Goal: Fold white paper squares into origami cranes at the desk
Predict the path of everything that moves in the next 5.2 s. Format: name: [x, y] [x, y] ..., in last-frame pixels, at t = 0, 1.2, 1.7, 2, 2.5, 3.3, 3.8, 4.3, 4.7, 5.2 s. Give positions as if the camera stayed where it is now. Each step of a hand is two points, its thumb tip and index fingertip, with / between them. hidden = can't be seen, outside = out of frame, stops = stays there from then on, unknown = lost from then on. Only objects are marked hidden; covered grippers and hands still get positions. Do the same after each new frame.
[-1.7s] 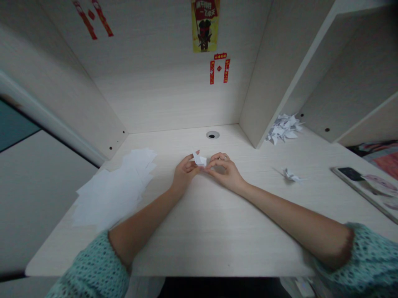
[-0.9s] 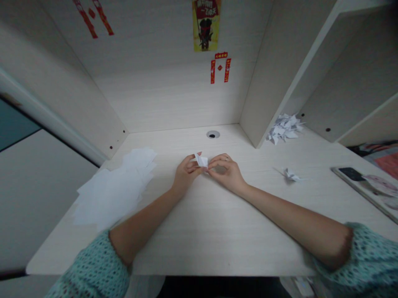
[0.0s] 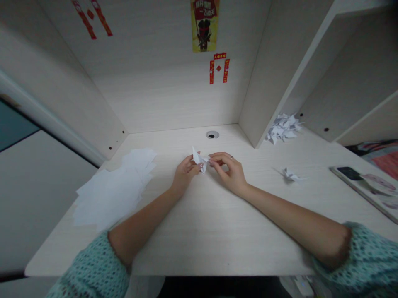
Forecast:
left hand: [202, 165]/[200, 154] [207, 171]/[202, 157] [205, 170]/[203, 158] [205, 170]/[204, 160] [203, 168]/[203, 162] [202, 166]/[203, 160] [206, 169]/[204, 166] [203, 170]/[202, 161] [204, 170]/[204, 163] [203, 168]/[205, 164]
right hand: [213, 164]/[211, 163] [213, 164]/[208, 158] [212, 162]/[212, 161] [213, 162]/[217, 162] [218, 160]/[213, 156] [211, 165]/[209, 153] [210, 166]/[208, 155] [207, 169]/[207, 153] [209, 166]/[209, 155] [210, 166]/[209, 154]

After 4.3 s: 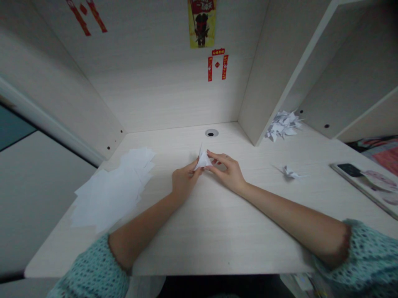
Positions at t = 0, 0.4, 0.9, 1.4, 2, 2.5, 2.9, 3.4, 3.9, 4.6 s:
partly folded white paper crane: [203, 161] [205, 160] [204, 159] [202, 160] [201, 159] [199, 158] [199, 158] [199, 158] [197, 155] [199, 161]
right hand: [206, 168]/[206, 152] [208, 165]/[208, 153] [209, 165]/[208, 153] [209, 165]/[206, 158] [208, 167]/[204, 158] [210, 168]/[204, 157] [210, 166]/[204, 157] [211, 166]/[204, 156] [211, 167]/[203, 153] [209, 171]/[199, 160]

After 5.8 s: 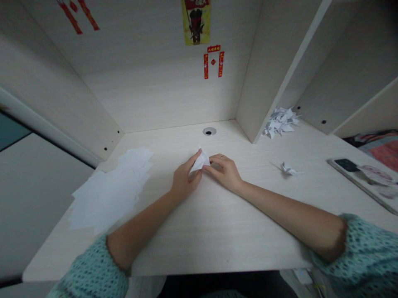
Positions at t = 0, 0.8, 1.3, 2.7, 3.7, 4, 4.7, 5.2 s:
partly folded white paper crane: [200, 161] [199, 160] [200, 162] [201, 166] [200, 169] stops
left hand: [201, 171]/[200, 151] [199, 166]/[197, 154] [200, 167]/[199, 155] [199, 165]/[201, 157] [195, 165]/[200, 159] [200, 167]/[203, 161] [197, 166]/[201, 161] [201, 169]/[205, 165]

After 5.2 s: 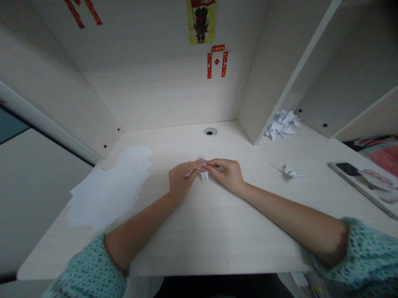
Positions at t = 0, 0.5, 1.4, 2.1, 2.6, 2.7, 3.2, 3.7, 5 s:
partly folded white paper crane: [203, 170] [203, 168] [204, 167] [201, 164] stops
left hand: [202, 169]/[206, 165] [204, 169]/[204, 161] [201, 168]/[202, 161] [201, 166]/[200, 157] [202, 168]/[201, 160] [201, 167]/[200, 160] [200, 165]/[199, 160] [198, 165]/[199, 162] [201, 164]/[197, 159]
right hand: [206, 167]/[205, 164] [207, 166]/[205, 162] [207, 165]/[206, 161] [207, 165]/[203, 156] [208, 165]/[203, 162] [207, 166]/[202, 162] [208, 164]/[207, 160] [206, 165]/[207, 162] [208, 159]/[209, 160]

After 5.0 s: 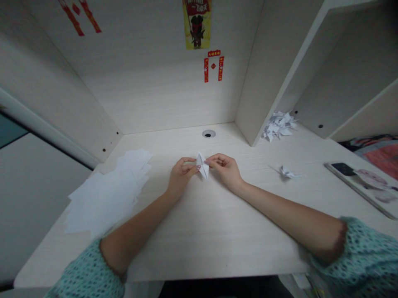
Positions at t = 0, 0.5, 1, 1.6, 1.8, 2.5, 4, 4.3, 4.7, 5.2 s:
partly folded white paper crane: [202, 166] [203, 168] [202, 173] [199, 173] [201, 174] [200, 178] [199, 176] [201, 176] [201, 173] [197, 169]
left hand: [200, 167]/[196, 161] [203, 168]/[203, 168] [201, 165]/[201, 167] [198, 165]/[199, 167] [199, 166]/[200, 167] [193, 160]/[195, 168] [197, 165]/[199, 169] [199, 166]/[200, 169] [198, 167]/[200, 173] [191, 161]/[194, 167]
right hand: [206, 161]/[207, 162] [205, 165]/[205, 161] [202, 169]/[202, 166] [199, 170]/[197, 170] [199, 171]/[197, 174] [196, 178]/[202, 185] [199, 172]/[198, 178] [199, 172]/[203, 180] [196, 178]/[201, 184] [197, 177]/[201, 183]

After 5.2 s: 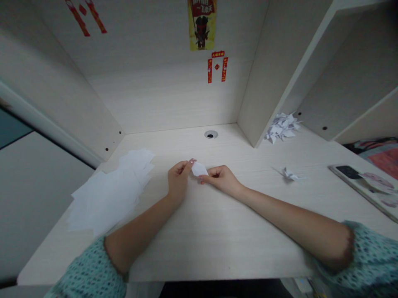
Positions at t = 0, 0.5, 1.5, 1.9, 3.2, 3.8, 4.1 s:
partly folded white paper crane: [199, 170] [203, 162] [197, 163] [206, 171] [203, 167] stops
left hand: [194, 162]/[196, 168] [200, 165]/[202, 168] [199, 164]/[201, 169] [208, 174]/[205, 181] [201, 167]/[202, 163] [203, 169]/[202, 164] [204, 170]/[203, 165]
right hand: [200, 177]/[203, 184] [203, 171]/[206, 179] [202, 176]/[202, 181] [208, 166]/[214, 165] [207, 169]/[204, 164] [208, 167]/[204, 165] [208, 165]/[205, 165]

